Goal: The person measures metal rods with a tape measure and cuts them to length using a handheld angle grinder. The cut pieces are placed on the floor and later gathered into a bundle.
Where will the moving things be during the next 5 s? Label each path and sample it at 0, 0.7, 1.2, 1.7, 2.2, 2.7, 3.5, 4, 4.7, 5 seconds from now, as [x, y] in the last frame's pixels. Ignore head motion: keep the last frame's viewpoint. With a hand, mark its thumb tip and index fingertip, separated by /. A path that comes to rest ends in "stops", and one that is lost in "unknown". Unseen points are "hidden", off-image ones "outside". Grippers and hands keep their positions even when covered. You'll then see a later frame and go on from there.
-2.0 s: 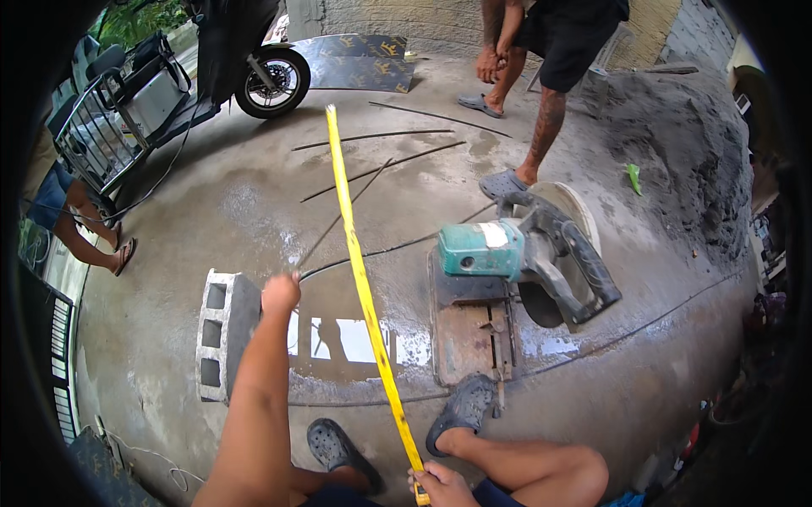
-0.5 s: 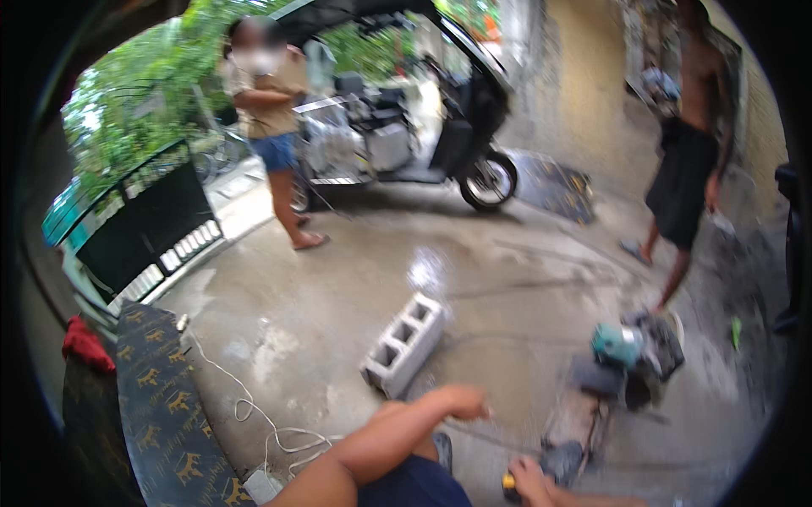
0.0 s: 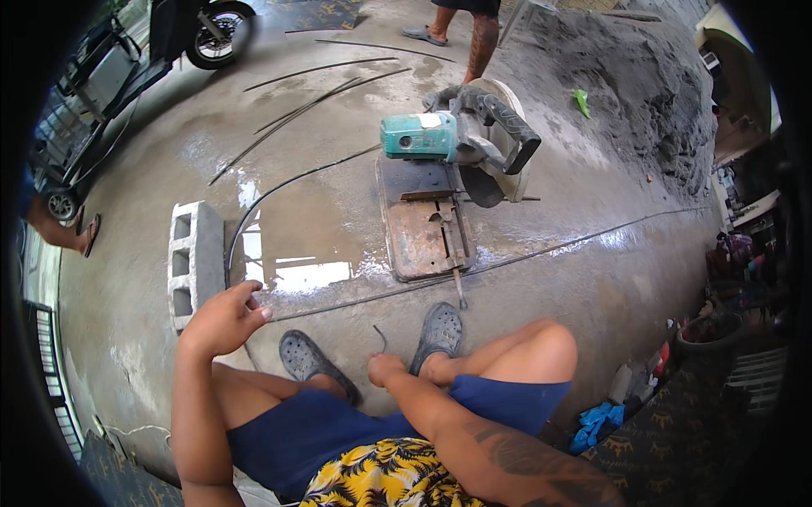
long steel rebar: [507, 262] [507, 262] [483, 259] [489, 279] [504, 286] [502, 294] [531, 331] [577, 321] [587, 242] [573, 218]
left hand: [265, 315]/[256, 288] [273, 301]/[267, 271] [278, 305]/[270, 269] [310, 292]/[300, 256] [298, 267]/[291, 247] [244, 299]/[236, 293] [274, 306]/[266, 289] [302, 315]/[286, 290] [297, 286]/[283, 289] [281, 298]/[269, 297]
right hand: [376, 367]/[373, 360] [371, 304]/[369, 299] [369, 311]/[367, 309] [371, 317]/[369, 313] [371, 317]/[371, 315] [369, 327]/[369, 324] [377, 348]/[379, 337] [368, 285]/[371, 275] [535, 288]/[531, 288] [527, 223]/[522, 219]

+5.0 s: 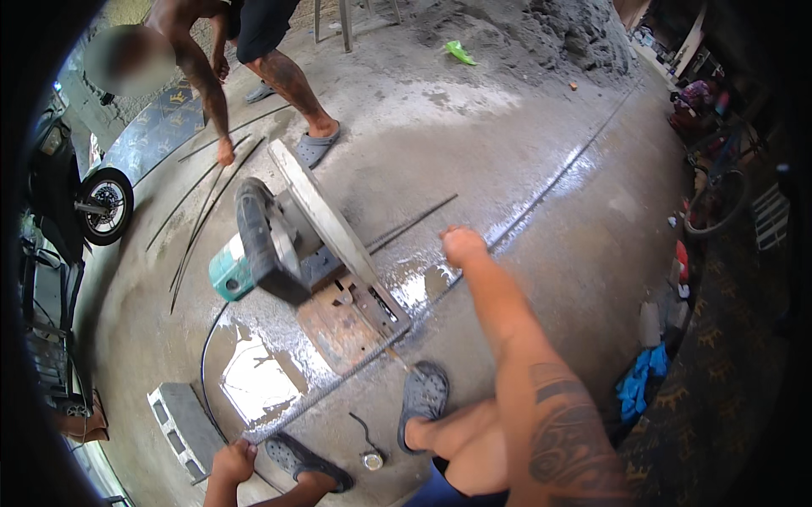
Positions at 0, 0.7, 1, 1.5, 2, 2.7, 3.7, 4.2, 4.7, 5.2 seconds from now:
long steel rebar: [444, 292] [447, 304] [429, 298] [376, 278] [335, 295] [358, 268] [357, 274] [356, 271] stops
short rebar offcut: [414, 221] [422, 223] [489, 158] [560, 329] [490, 355] [448, 379] stops
teal chop saw: [285, 253] [285, 253] [285, 253] [285, 253] [285, 253] [285, 253] [286, 245] [307, 268] [318, 272] [314, 273]
left hand: [253, 449]/[245, 450] [244, 449]/[238, 450] [249, 440]/[241, 443] [229, 375]/[219, 380] [248, 350]/[241, 354] [243, 350]/[237, 354] stops
right hand: [449, 243]/[444, 239] [404, 233]/[402, 229] [490, 164]/[496, 164] [564, 320]/[565, 325] [509, 364]/[519, 358] [498, 349]/[505, 340] [270, 214]/[302, 193] [305, 275]/[342, 244] [321, 296]/[347, 285] [317, 290]/[345, 277]

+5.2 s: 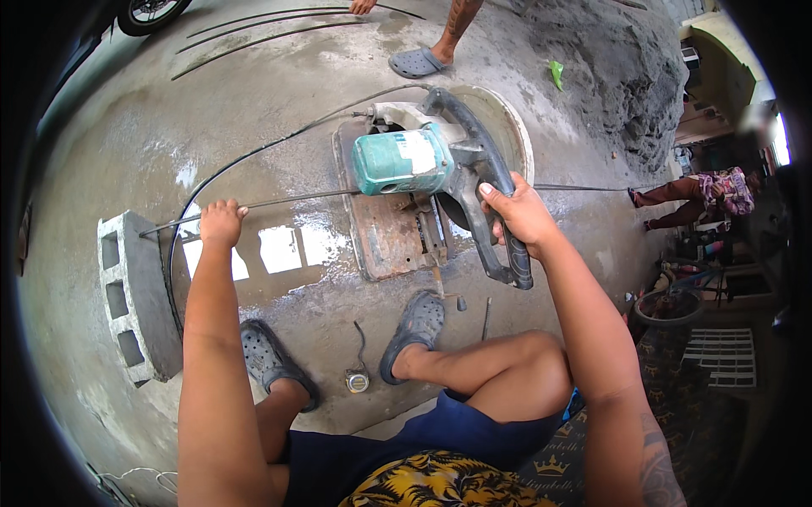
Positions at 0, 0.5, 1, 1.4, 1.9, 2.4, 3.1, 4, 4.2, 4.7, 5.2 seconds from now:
long steel rebar: [431, 189] [427, 188] [439, 188] [442, 186] [447, 188] [627, 195] stops
teal chop saw: [447, 169] [446, 170] [448, 169] [446, 172] [449, 177] [447, 181] [453, 133] [457, 130] [449, 129] [436, 132] [453, 135]
cut rebar length: hidden hidden hidden hidden hidden [283, 200] [290, 207] [179, 96] [214, 76] [258, 136] [258, 136]
left hand: [245, 210]/[231, 209] [245, 210]/[232, 210] [245, 210]/[232, 209] [244, 211]/[231, 210] [244, 213]/[234, 211] [247, 215]/[235, 214] [244, 222]/[227, 228] [156, 133]/[139, 141] [187, 118]/[161, 112] [245, 408]/[221, 356] [260, 422]/[235, 373]
right hand: [480, 186]/[494, 190] [481, 192]/[492, 196] [480, 196]/[491, 195] [478, 199]/[489, 197] [476, 204]/[488, 200] [472, 218]/[486, 211] [487, 84]/[496, 109] [488, 87]/[497, 106] [492, 93]/[502, 106] [478, 74]/[493, 84] [599, 179]/[589, 173]

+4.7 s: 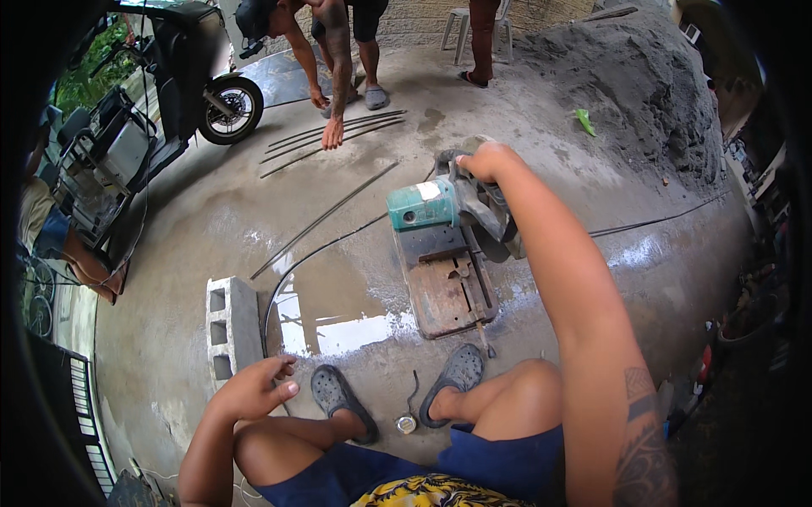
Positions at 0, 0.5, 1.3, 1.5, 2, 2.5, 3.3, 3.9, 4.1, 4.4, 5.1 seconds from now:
long steel rebar: [628, 227] [628, 227] [607, 236] [604, 242] [661, 271] [580, 295] [512, 274] [462, 254] [436, 258] [424, 265] [428, 266]
teal chop saw: [450, 213] [463, 212] stops
left hand: [299, 386]/[293, 358] [308, 402]/[300, 367] [269, 394]/[254, 361] [321, 404]/[310, 368] [543, 325]/[536, 305] [475, 334]/[464, 335] [381, 291]/[373, 293] [358, 276]/[350, 278] [352, 283]/[347, 284] [352, 285]/[345, 288] [326, 292]/[320, 293]
right hand: [462, 162]/[484, 164] [582, 213]/[578, 210] [516, 258]/[521, 243] [515, 279]/[516, 263] [517, 336]/[519, 314] [488, 373]/[472, 360] [530, 407]/[537, 397] [519, 169]/[524, 152] [497, 165]/[511, 159] [498, 169]/[511, 175] [485, 170]/[497, 176]

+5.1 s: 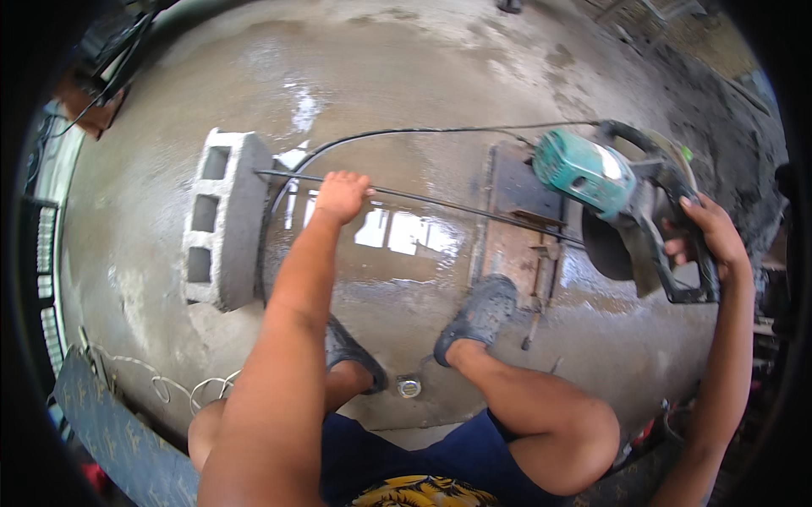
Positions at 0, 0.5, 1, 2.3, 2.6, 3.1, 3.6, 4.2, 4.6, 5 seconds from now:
long steel rebar: [527, 226] [550, 233] [548, 234] [553, 231] [555, 229] [562, 230] [707, 301] stops
teal chop saw: [615, 196] [599, 225] [596, 227] [588, 231] [587, 233] [586, 235] [580, 235] [619, 192] [617, 189] [609, 190]
cut rebar length: hidden hidden hidden hidden hidden hidden [421, 194] [405, 206] [287, 200] [347, 13]
left hand: [372, 191]/[361, 188] [366, 191]/[356, 187] [366, 191]/[356, 187] [366, 183]/[356, 180] [366, 184]/[356, 181] [366, 186]/[356, 182] [366, 189]/[357, 184] [345, 205]/[330, 204] [208, 227]/[197, 235] [277, 37]/[259, 34]
right hand: [687, 196]/[681, 202] [640, 264]/[637, 266] [623, 290]/[620, 285] [612, 298]/[611, 292] [611, 298]/[608, 292] [605, 302]/[606, 293] [596, 306]/[597, 301] [672, 171]/[669, 183] [668, 170]/[666, 183] [660, 178]/[656, 189]

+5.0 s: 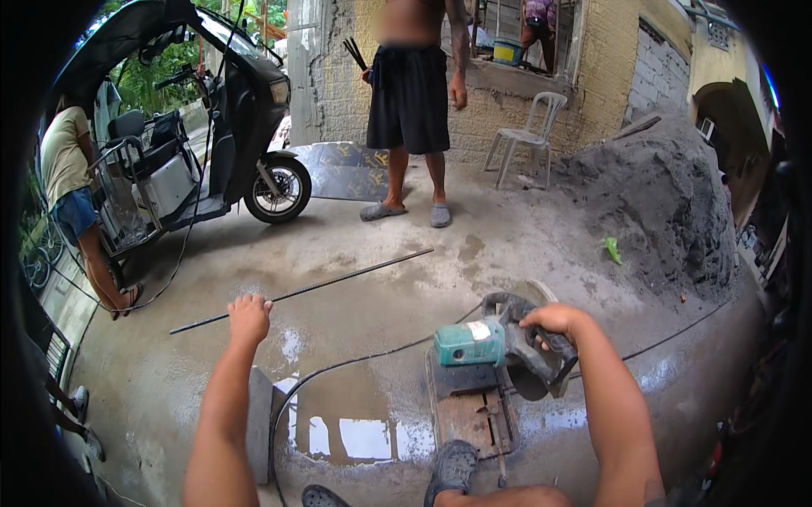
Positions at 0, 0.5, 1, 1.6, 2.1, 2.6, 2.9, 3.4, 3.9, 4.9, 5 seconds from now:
long steel rebar: [653, 345] [653, 345] [653, 345] [653, 345] [641, 362] [669, 395] [649, 413] [593, 394] [474, 410] [386, 408] [387, 408]
cut rebar length: [303, 290] [341, 322] [341, 322] [341, 322] [341, 322] [341, 322] [341, 322] [341, 322] [341, 322] hidden hidden
left hand: [266, 304]/[255, 299] [302, 422]/[284, 399] [277, 501]/[265, 473] [229, 475]/[222, 465] [253, 482]/[245, 458] [557, 467]/[553, 439] [501, 465]/[485, 462] [398, 409]/[385, 407] [355, 402]/[345, 399] stops
right hand: [523, 324]/[529, 331] [520, 319]/[525, 327] [610, 381]/[602, 388] [537, 416]/[539, 399] [534, 402]/[533, 386] [525, 460]/[528, 440] [489, 502]/[471, 495] outside outside [542, 296]/[553, 292] [540, 294]/[552, 292]

